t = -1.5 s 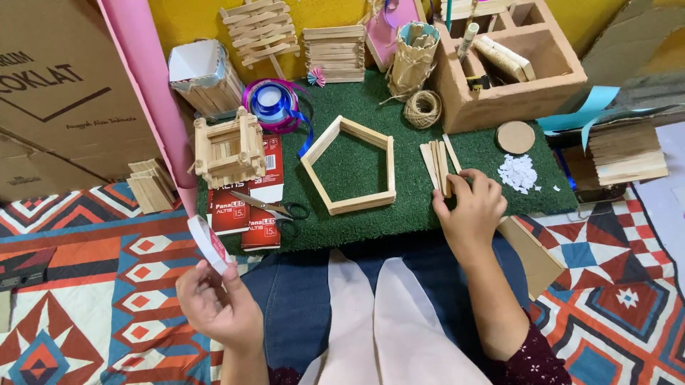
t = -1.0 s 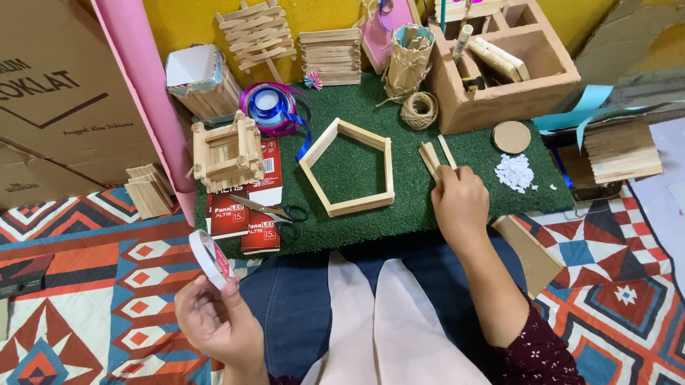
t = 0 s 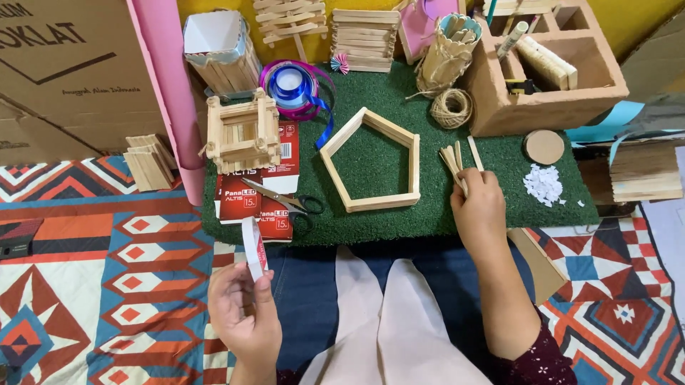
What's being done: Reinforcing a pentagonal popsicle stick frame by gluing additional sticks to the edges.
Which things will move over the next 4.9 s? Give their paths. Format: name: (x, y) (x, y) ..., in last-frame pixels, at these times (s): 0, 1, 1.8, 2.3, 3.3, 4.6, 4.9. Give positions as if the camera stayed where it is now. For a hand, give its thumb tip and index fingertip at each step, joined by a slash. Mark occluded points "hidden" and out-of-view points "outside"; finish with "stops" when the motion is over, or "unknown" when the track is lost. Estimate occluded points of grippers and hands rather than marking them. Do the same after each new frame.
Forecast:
white tape roll: (255, 248) (273, 248) (330, 264) (308, 286) (295, 265) (328, 274) (326, 271)
black-handled scissors: (285, 201) (285, 201) (285, 201) (287, 199) (361, 255) (376, 267) (373, 268)
bunch of popsicle sticks: (454, 165) (385, 177) (394, 181) stops
left hand: (267, 278)/(244, 266) (277, 272)/(265, 246) (336, 289)/(319, 251) (305, 285)/(306, 268) (297, 264)/(299, 244) (330, 276)/(336, 258) (327, 277)/(332, 262)
right hand: (459, 192)/(461, 177) (397, 193)/(394, 182) (336, 276)/(336, 270) (306, 228)/(293, 200) (369, 324)/(361, 255) (384, 307)/(384, 273) (382, 303)/(388, 274)

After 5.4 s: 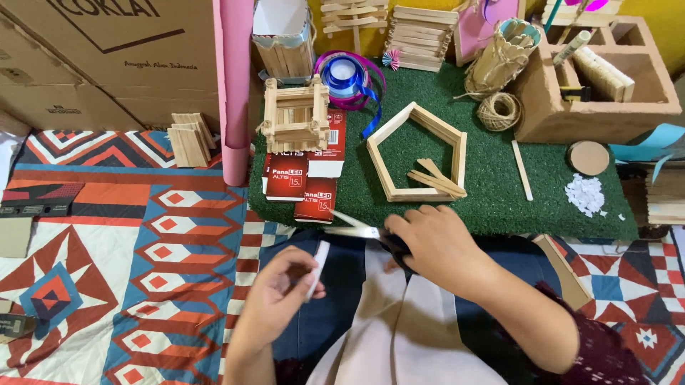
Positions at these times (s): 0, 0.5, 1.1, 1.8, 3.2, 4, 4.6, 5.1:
white tape roll: (317, 269) (308, 264) (352, 269) (388, 279) (408, 273) (378, 237) (394, 260) (391, 262)
black-handled scissors: (375, 233) (312, 180) (325, 187) stops
popsicle stick with taped ends: hidden hidden hidden hidden (455, 190) (411, 238) (435, 278) (434, 277)
left hand: (313, 280)/(315, 264) (294, 255)/(293, 244) (341, 251)/(342, 233) (387, 260)/(364, 217) (416, 257)/(424, 233) (407, 237)/(406, 223) (427, 283)/(440, 257) (425, 283)/(437, 260)
right hand: (391, 262)/(395, 228) (331, 197)/(335, 176) (357, 241)/(359, 236) (406, 248)/(412, 247) (479, 197)/(477, 179) (438, 282)/(443, 271) (460, 248)/(453, 240) (451, 247)/(448, 241)

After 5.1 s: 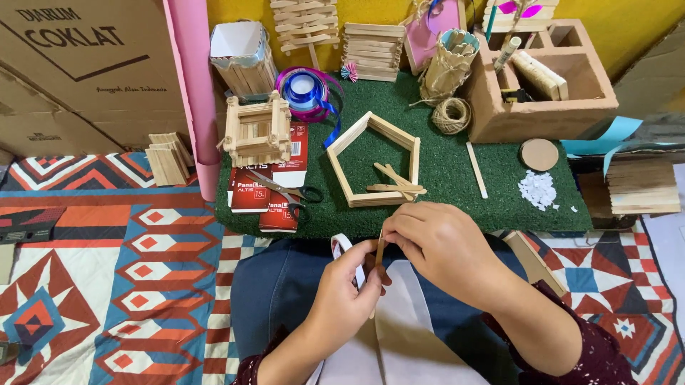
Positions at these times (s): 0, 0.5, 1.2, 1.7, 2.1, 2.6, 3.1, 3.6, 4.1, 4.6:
white tape roll: (346, 258) (343, 258) (343, 259) (350, 260) (351, 256) (326, 248) (344, 247) (330, 243) (310, 247) (298, 255)
popsicle stick with taped ends: (378, 267) (377, 264) (375, 264) (385, 270) (380, 269) (404, 203) (430, 189) stops
left hand: (378, 276)/(389, 253) (376, 278)/(387, 254) (378, 276)/(388, 249) (383, 280)/(390, 256) (382, 267)/(388, 241) (342, 248)/(327, 211) (345, 263)/(347, 240) (352, 273)/(337, 233) (340, 265)/(338, 235) (301, 254)/(300, 242)
right hand: (392, 238)/(390, 233) (389, 240)/(385, 232) (389, 238)/(390, 235) (401, 248)/(396, 243) (394, 254)/(394, 241) (409, 233)/(410, 213) (441, 203)/(447, 197) (348, 265)/(347, 247) (340, 253)/(343, 248) (312, 210)/(309, 204)

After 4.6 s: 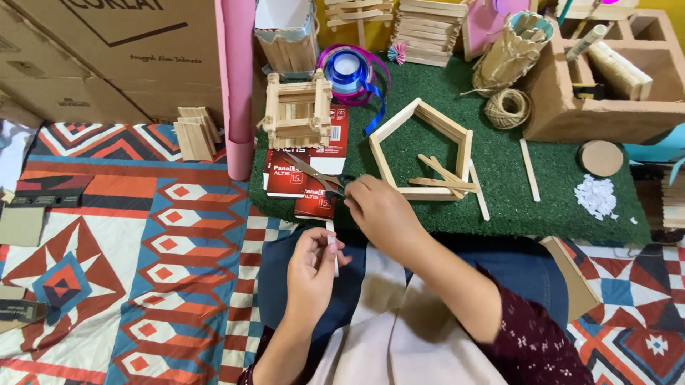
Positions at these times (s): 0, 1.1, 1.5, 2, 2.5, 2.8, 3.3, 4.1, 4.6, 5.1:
white tape roll: (332, 248) (340, 239) (350, 240) (352, 243) (320, 249) (318, 248) (337, 257) (372, 262) (407, 272) (417, 242)
black-handled scissors: (323, 180) (387, 235) (389, 237) (391, 240) (375, 222) (328, 183) (331, 188) stops
popsicle stick with taped ends: (478, 190) (478, 190) (478, 190) (478, 190) (478, 190) (478, 190) (478, 190) (487, 186) (512, 188) (396, 240)
left hand: (335, 248)/(334, 235) (337, 234)/(342, 221) (348, 240)/(355, 226) (350, 246)/(357, 233) (318, 256)/(316, 235) (310, 248)/(307, 223) (328, 251)/(326, 220) (362, 261)/(356, 220) (408, 270)/(417, 242) (414, 240)/(426, 228)
right hand: (351, 202)/(348, 196) (398, 273)/(406, 237) (398, 274)/(407, 240) (404, 277)/(409, 239) (380, 260)/(396, 216) (340, 203)/(352, 190) (342, 224)/(339, 218) (496, 209)/(503, 198) (535, 219)/(566, 209) (467, 247)/(468, 237)

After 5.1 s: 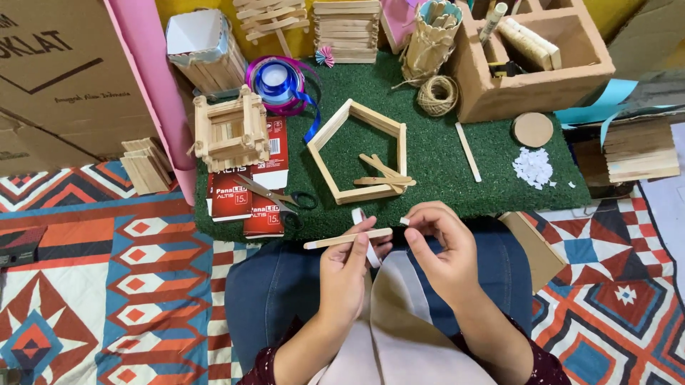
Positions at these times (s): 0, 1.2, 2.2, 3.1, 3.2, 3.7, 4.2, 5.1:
white tape roll: (366, 237) (363, 231) (358, 245) (336, 242) (335, 243) (329, 244) (326, 255) (316, 274)
popsicle stick with taped ends: (348, 238) (355, 253) (470, 146) (438, 151) stops
left hand: (362, 236)/(374, 222) (375, 245)/(381, 227) (365, 262)/(353, 221) (353, 270)/(341, 230) (351, 270)/(337, 231) (353, 278)/(341, 234) (325, 278)/(326, 252) (311, 282)/(312, 261)
right hand: (410, 234)/(409, 225) (389, 237)/(391, 233) (496, 165)/(497, 164) (357, 261)/(352, 252) (356, 260)/(354, 246) (352, 259)/(352, 250) (328, 260)/(323, 254) (295, 207)/(289, 189)

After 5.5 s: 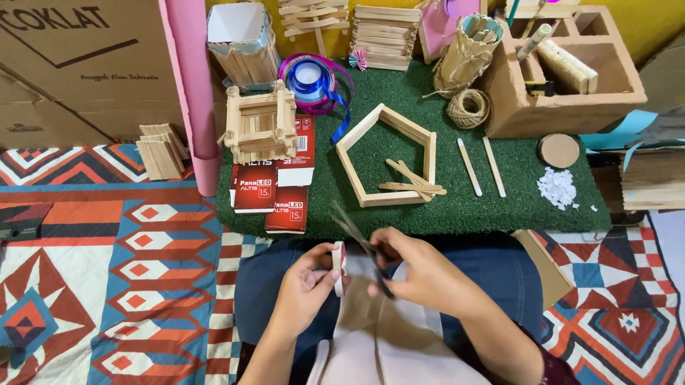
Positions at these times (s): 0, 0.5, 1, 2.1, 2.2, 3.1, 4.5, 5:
white tape roll: (339, 268) (357, 268) (363, 273) (308, 291) (308, 290) (303, 281) (364, 272) (366, 252)
black-handled scissors: (368, 248) (403, 267) (404, 267) (301, 206) (296, 198) stops
plain popsicle stick: (411, 187) (411, 187) (411, 187) (411, 187) (411, 187) (411, 187) (406, 184) (376, 231)
left hand: (338, 277)/(337, 247) (358, 275)/(360, 250) (365, 283)/(370, 261) (299, 292)/(305, 278) (297, 286)/(302, 276) (292, 260)/(293, 242) (361, 267)/(369, 245) (365, 247)/(366, 222)
right hand: (370, 295)/(372, 248) (411, 308)/(412, 269) (421, 306)/(417, 270) (319, 226)/(324, 208) (317, 212)/(318, 196) (300, 246)/(298, 241) (439, 188)/(441, 173) (421, 247)/(434, 228)

